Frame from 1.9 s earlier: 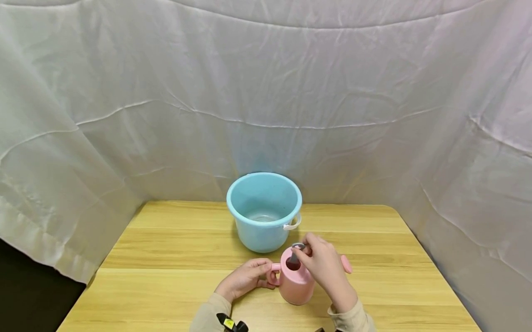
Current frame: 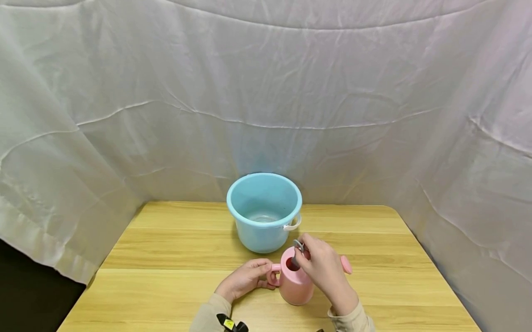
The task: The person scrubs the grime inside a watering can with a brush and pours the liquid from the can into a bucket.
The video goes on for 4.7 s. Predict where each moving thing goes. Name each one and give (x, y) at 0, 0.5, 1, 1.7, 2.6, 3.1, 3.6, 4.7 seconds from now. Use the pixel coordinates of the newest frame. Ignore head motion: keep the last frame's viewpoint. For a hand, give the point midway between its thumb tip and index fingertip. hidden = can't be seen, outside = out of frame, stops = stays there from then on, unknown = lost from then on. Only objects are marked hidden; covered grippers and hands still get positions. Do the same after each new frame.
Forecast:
right hand: (302, 249) (298, 253) (301, 256) (300, 253) (294, 257) stops

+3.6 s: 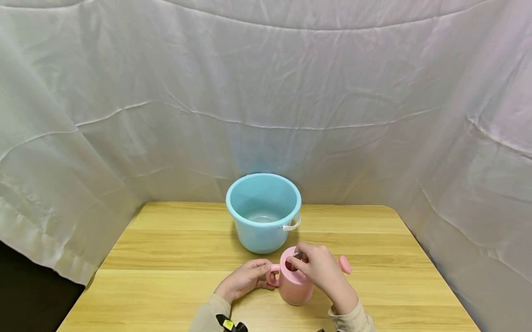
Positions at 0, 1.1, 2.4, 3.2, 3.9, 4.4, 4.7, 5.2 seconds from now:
right hand: (295, 261) (293, 260) (294, 253) (291, 258) (291, 255) (297, 248) (297, 248) (290, 254)

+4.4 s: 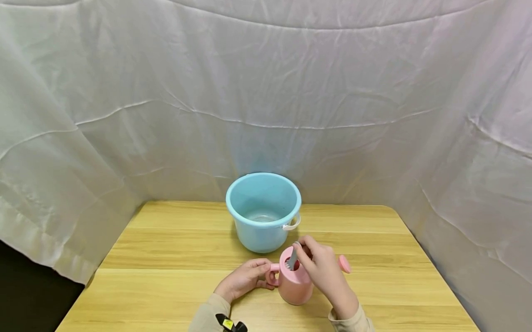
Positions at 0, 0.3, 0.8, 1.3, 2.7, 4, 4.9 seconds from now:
right hand: (297, 248) (297, 247) (290, 253) (287, 256) (290, 256) (297, 252) (297, 256)

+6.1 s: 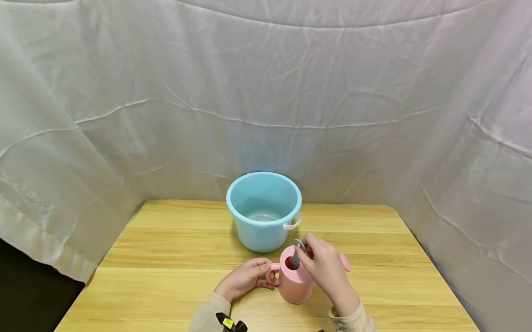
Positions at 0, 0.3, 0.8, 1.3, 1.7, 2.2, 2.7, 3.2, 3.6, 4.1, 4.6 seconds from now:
right hand: (302, 249) (297, 255) (298, 256) (295, 258) (293, 257) (295, 258) (292, 259) (292, 257) (295, 250) (295, 251) (289, 255)

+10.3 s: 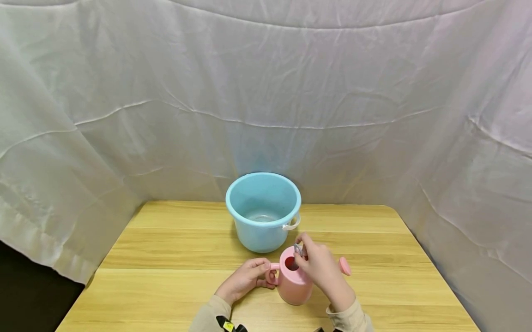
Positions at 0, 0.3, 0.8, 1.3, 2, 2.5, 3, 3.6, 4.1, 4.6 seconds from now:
right hand: (299, 249) (296, 250) (295, 256) (298, 256) (294, 260) (294, 262) (295, 263) (293, 261) (290, 258) (290, 257)

